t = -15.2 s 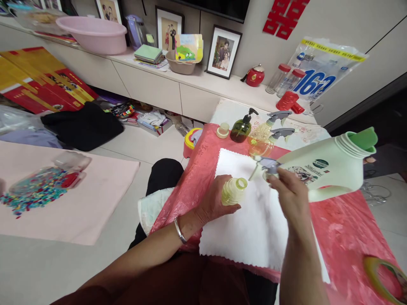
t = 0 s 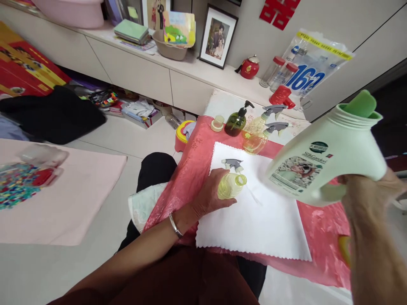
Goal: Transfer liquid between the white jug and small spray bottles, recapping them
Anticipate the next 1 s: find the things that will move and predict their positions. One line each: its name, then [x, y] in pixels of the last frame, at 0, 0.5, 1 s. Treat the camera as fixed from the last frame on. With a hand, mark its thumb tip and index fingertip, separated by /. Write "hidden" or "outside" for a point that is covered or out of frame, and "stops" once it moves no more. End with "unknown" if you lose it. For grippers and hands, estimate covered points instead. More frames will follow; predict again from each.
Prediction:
white detergent jug with green spout: [328, 157] [297, 158] [296, 158]
right hand: [347, 171]/[349, 169] [305, 162]/[307, 168] unknown

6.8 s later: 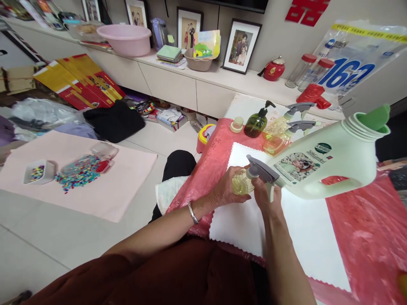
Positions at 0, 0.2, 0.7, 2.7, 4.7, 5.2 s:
clear yellow spray bottle: [242, 183] [243, 182] [296, 194] [375, 198] stops
grey trigger spray head: [263, 171] [267, 171] [370, 188] outside stops
clear yellow spray bottle: [277, 141] [277, 141] [277, 141] [277, 141] [251, 180] [251, 183]
grey trigger spray head: [301, 126] [301, 126] [301, 126] [301, 126] [268, 159] [270, 177]
left hand: [253, 201]/[245, 171] [252, 204]/[242, 165] [252, 202]/[248, 175] [241, 196]/[251, 180] [260, 173]/[257, 166] [261, 196]/[253, 175]
right hand: [253, 177]/[249, 167] [253, 180]/[255, 168] [326, 187]/[338, 181] [365, 213]/[377, 209] [312, 223]/[313, 218] [263, 192]/[268, 182]

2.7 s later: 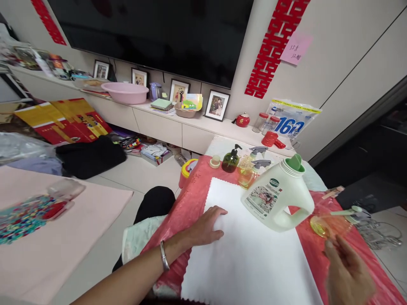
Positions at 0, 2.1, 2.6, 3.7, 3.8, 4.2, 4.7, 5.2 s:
clear yellow spray bottle: [247, 177] [224, 215] [226, 218] stops
grey trigger spray head: [261, 164] [233, 194] [238, 210] [232, 202] [232, 205] [236, 206] [302, 212] [265, 241]
left hand: [219, 235]/[228, 215] [231, 207]/[230, 201] [237, 233]/[228, 210] [237, 230]/[231, 209] [237, 229]/[229, 207] [237, 228]/[232, 210] [235, 234]/[227, 207] [235, 233]/[228, 207]
right hand: [324, 240]/[334, 236] [286, 259]/[290, 254] [235, 226]/[240, 216] [227, 212]/[238, 201] [229, 214]/[238, 201] [227, 209]/[233, 204] [281, 211]/[289, 197] [270, 249]/[271, 251]

